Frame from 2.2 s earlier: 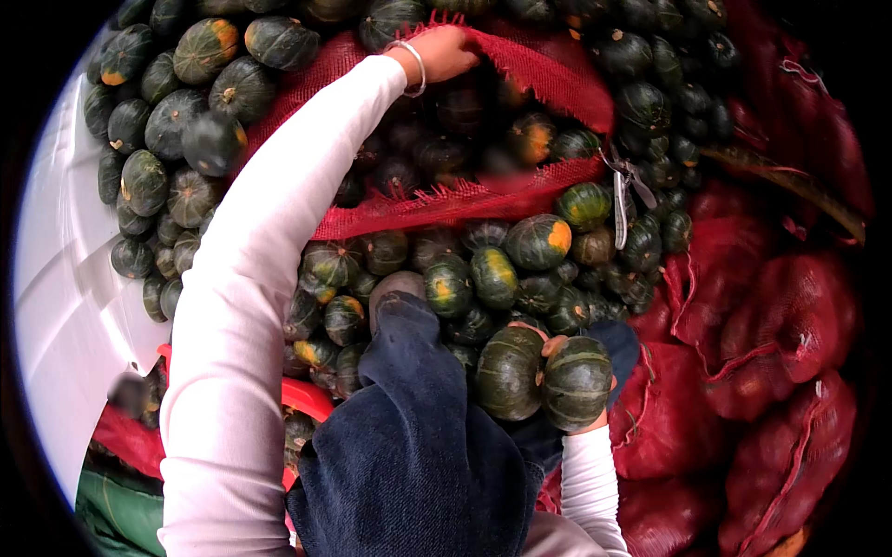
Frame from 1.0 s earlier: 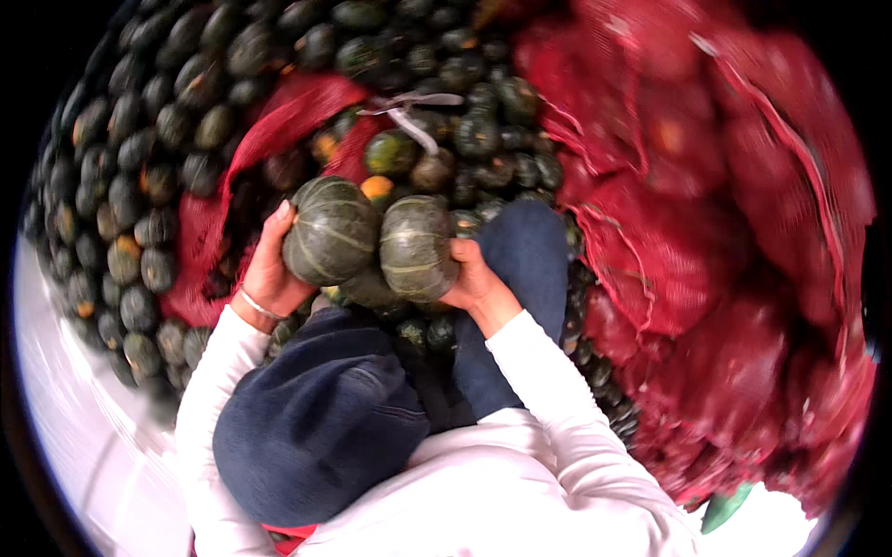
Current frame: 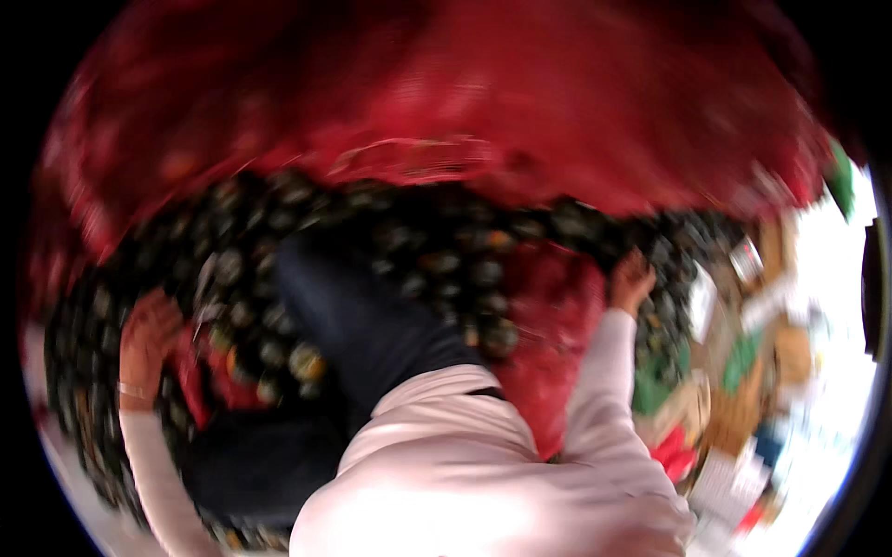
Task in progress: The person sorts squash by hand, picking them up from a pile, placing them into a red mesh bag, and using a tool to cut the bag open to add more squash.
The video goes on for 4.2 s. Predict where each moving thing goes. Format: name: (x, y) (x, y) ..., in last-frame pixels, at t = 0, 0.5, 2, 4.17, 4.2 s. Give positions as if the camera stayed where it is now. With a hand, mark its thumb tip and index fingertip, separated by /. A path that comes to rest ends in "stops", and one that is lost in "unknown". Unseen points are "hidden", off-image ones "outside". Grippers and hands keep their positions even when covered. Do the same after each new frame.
cut-open red mesh bag: (206, 373) (206, 373) (253, 398) (268, 391) (268, 391)
left hand: (161, 318)/(170, 292) (264, 433)/(264, 431) (274, 379)/(270, 370) (269, 459)/(258, 428) (273, 462)/(262, 433)
right hand: (654, 263)/(643, 250) (280, 269)/(285, 260) (255, 326)/(256, 324) (257, 395)/(243, 400) (256, 396)/(243, 402)

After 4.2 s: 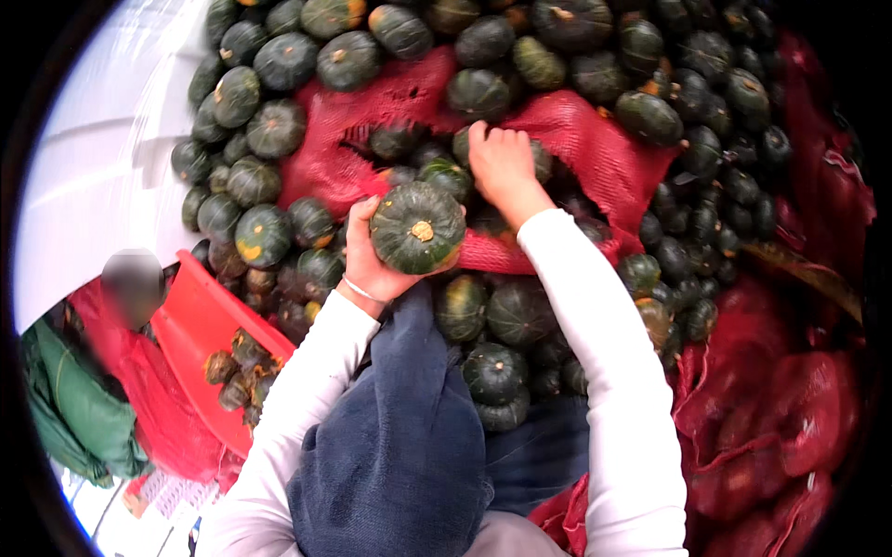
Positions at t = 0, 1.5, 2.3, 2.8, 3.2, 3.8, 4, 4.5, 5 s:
cut-open red mesh bag: (474, 164) (474, 164) (474, 164) (474, 164) (461, 181) (456, 171) stops
green squash with tan stem and yellow patch: (418, 227) (344, 242) (464, 219) hidden hidden hidden hidden hidden hidden
striped squash with orange patch: hidden hidden hidden hidden hidden (448, 193) (402, 199) (391, 198) (308, 243)
green striped squash: hidden hidden hidden hidden hidden hidden (528, 187) (502, 213) (396, 261)
left hand: (369, 196)/(437, 192) (311, 233)/(339, 217) (444, 204)/(481, 188) (246, 125)/(312, 80) (469, 318)/(475, 291) (411, 185)/(446, 170) (375, 183)/(436, 189) (373, 197)/(436, 185) (323, 237)/(357, 223)
right hand: (482, 163)/(484, 134) (614, 86)/(602, 69) (557, 206)/(560, 170) (560, 165)/(544, 138) (559, 165)/(546, 148) (545, 160)/(537, 164) (506, 203)/(541, 176) (529, 223)/(529, 186) (570, 191)/(573, 176)

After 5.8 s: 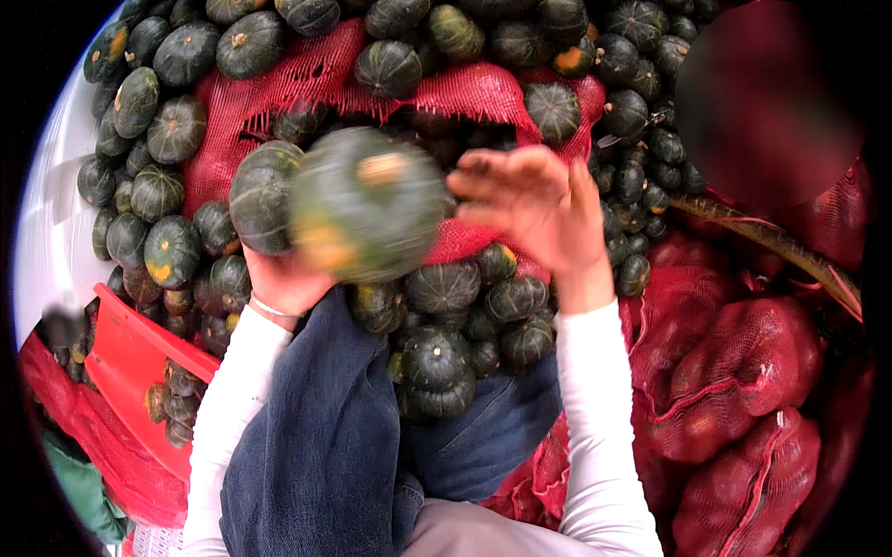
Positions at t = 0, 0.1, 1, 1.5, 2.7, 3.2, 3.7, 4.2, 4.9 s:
cut-open red mesh bag: (404, 118) (404, 118) (404, 118) (404, 118) (404, 118) (404, 118) (404, 118) (404, 118) (411, 137)
striped squash with orange patch: (269, 198) (256, 192) (111, 251) (258, 218) hidden (682, 393) hidden hidden hidden
green striped squash: (358, 205) (362, 199) (183, 212) (358, 238) hidden hidden hidden hidden hidden
green squash with tan stem and yellow patch: (368, 203) (312, 251) (292, 273) hidden hidden hidden hidden hidden hidden
green squash with yellowish patch: hidden hidden (466, 178) (299, 306) hidden (595, 413) hidden hidden hidden
glossy green striped squash: hidden hidden hidden hidden (627, 330) (598, 485) hidden hidden hidden
left hand: (253, 206)/(314, 181) (250, 216)/(298, 192) (117, 255)/(150, 206) (253, 252)/(291, 230) unknown
right hand: (567, 155)/(504, 148) (520, 138)/(496, 135) (486, 193)/(477, 140) (479, 165)/(492, 146) (623, 325)/(600, 287) (582, 496)/(596, 477) outside/(405, 550) (550, 427)/(544, 425) (526, 176)/(530, 176)

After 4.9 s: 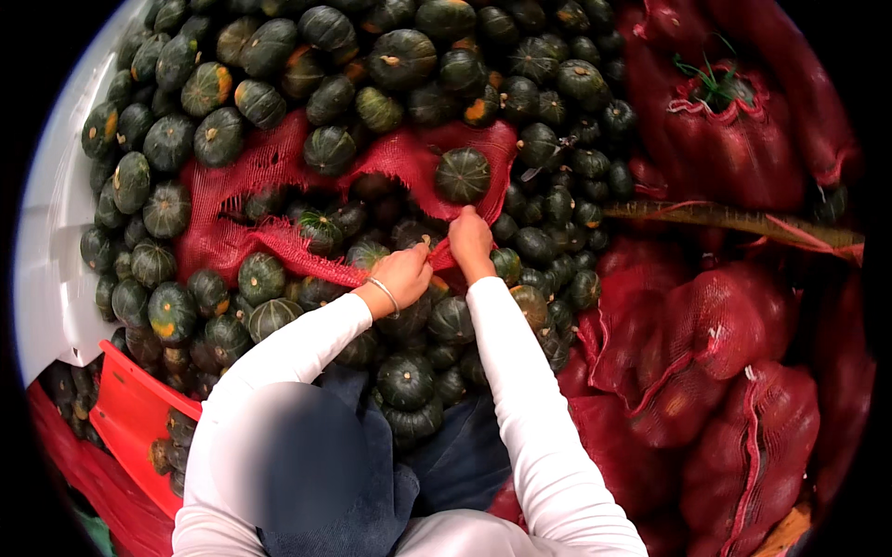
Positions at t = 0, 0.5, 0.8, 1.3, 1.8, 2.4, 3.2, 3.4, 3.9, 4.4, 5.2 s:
cut-open red mesh bag: (355, 202) (320, 251) (359, 246) (354, 239) stops
large green squash with yellow stripes: hidden hidden (329, 237) (344, 234) (304, 259) (252, 309) (270, 332) (260, 340) (266, 322) (257, 320) (265, 309)
round green striped squash: hidden hidden (427, 258) (427, 258) (380, 283) (321, 318) (352, 346) (341, 351) (344, 337) (333, 334) (341, 329)
green squash with small orange patch: hidden hidden (361, 178) (361, 178) (361, 178) (361, 178) (385, 206) (379, 221) hidden hidden hidden
pale green squash with large orange patch: (368, 258) (368, 258) (368, 258) (368, 258) (368, 258) (368, 258) (368, 258) (368, 258) (304, 239) hidden hidden
small dark green squash: hidden hidden hidden hidden hidden (313, 182) (313, 182) (313, 182) (313, 182) (313, 182) (329, 195)
left hand: (432, 263)/(424, 261) (305, 362)/(279, 360) (407, 393)/(419, 347) (352, 218)/(327, 199) (258, 241)/(302, 225) (255, 287)/(284, 274) (251, 314)/(281, 303) (249, 319)/(279, 308) (261, 304)/(291, 296) (256, 305)/(285, 296) (264, 301)/(294, 293)
right hand: (465, 220)/(470, 219) (419, 191)/(415, 207) (488, 227)/(501, 238) (403, 309)/(392, 301) (393, 222)/(426, 171) (353, 284)/(354, 254) (373, 224)/(385, 197) (392, 205)/(378, 194) (291, 265)/(317, 213) (358, 104)/(360, 96) (342, 218)/(327, 178)

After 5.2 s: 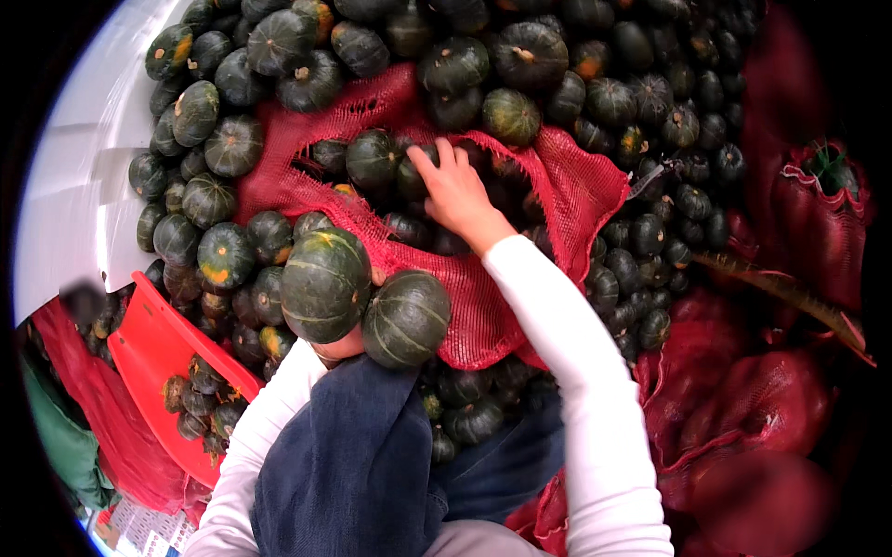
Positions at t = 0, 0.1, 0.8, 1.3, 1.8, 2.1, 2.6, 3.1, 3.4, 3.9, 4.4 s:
cut-open red mesh bag: (446, 223) (446, 223) (446, 223) (454, 231) (437, 207) stops
large green squash with yellow stripes: (326, 284) (319, 290) (309, 296) (279, 290) (280, 281) (284, 284) (314, 249) (281, 264) (292, 255) (340, 230) (192, 346)
round green striped squash: (406, 319) (401, 324) (396, 331) (374, 323) (375, 314) (377, 317) (372, 305) (367, 293) (375, 282) (314, 310) (257, 338)
dark green squash with pale stripes: (407, 230) (407, 230) (407, 230) (407, 230) (391, 221) (410, 211) (440, 278) (269, 355) (257, 333) (276, 293) hidden
olive green squash: hidden hidden hidden hidden hidden hidden (464, 170) (438, 161) (463, 159) (425, 287) (255, 419)
left hand: (326, 274)/(362, 271) (323, 274)/(359, 271) (306, 279)/(341, 276) (299, 279)/(336, 275) (302, 265)/(339, 261) (302, 267)/(340, 264) (308, 264)/(350, 261) (282, 278)/(333, 270) (263, 281)/(320, 268) (292, 244)/(362, 226) (234, 343)/(278, 312)
right hand: (429, 199)/(421, 152) (431, 200)/(422, 156) (466, 291)/(466, 253) (454, 257)/(461, 254) (388, 227)/(378, 219) (416, 237)/(410, 191) (516, 236)/(491, 202) (460, 141)/(465, 156) (467, 141)/(470, 155) (444, 313)/(454, 232) (300, 290)/(265, 259)

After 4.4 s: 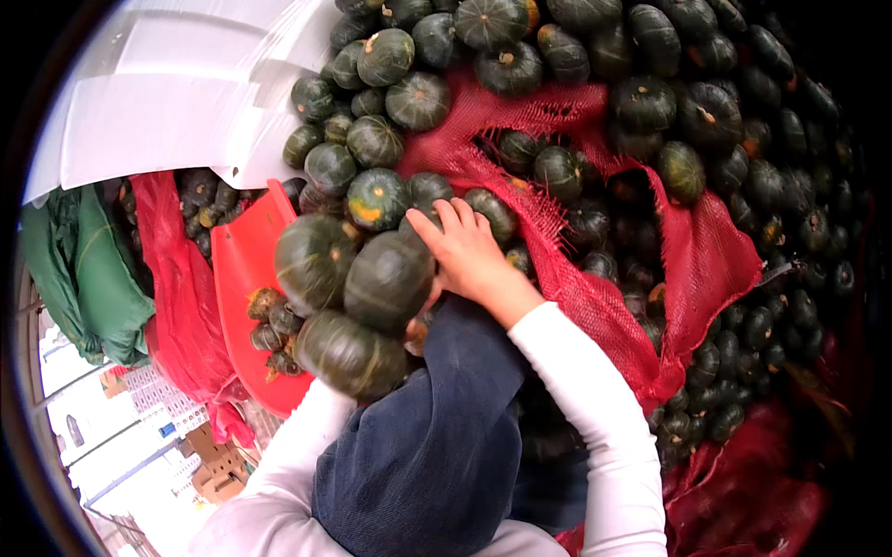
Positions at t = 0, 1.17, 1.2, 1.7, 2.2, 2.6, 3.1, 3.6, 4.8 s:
cut-open red mesh bag: (599, 230) (599, 230) (599, 230) (599, 230) (638, 276) (622, 249) (643, 276) (609, 270) (609, 246)
large green squash with yellow stripes: (316, 262) outside outside hidden hidden hidden hidden hidden hidden
olive green squash: (351, 354) outside outside hidden hidden hidden hidden hidden hidden
dark green squash: (429, 230) outside outside hidden hidden hidden hidden hidden hidden
green striped squash: hidden hidden hidden hidden hidden hidden hidden (562, 221) (459, 216)
left hand: (363, 276)/(418, 266) outside outside outside (629, 316)/(627, 287) (626, 335)/(629, 313) (552, 268)/(559, 256) (570, 381)/(575, 370) (402, 182)/(459, 177)
right hand: (443, 255)/(423, 213) outside outside (348, 493)/(362, 490) (630, 473)/(630, 470) (682, 349)/(687, 343) (729, 293)/(720, 287) (675, 340)/(687, 322) (590, 199)/(619, 168)

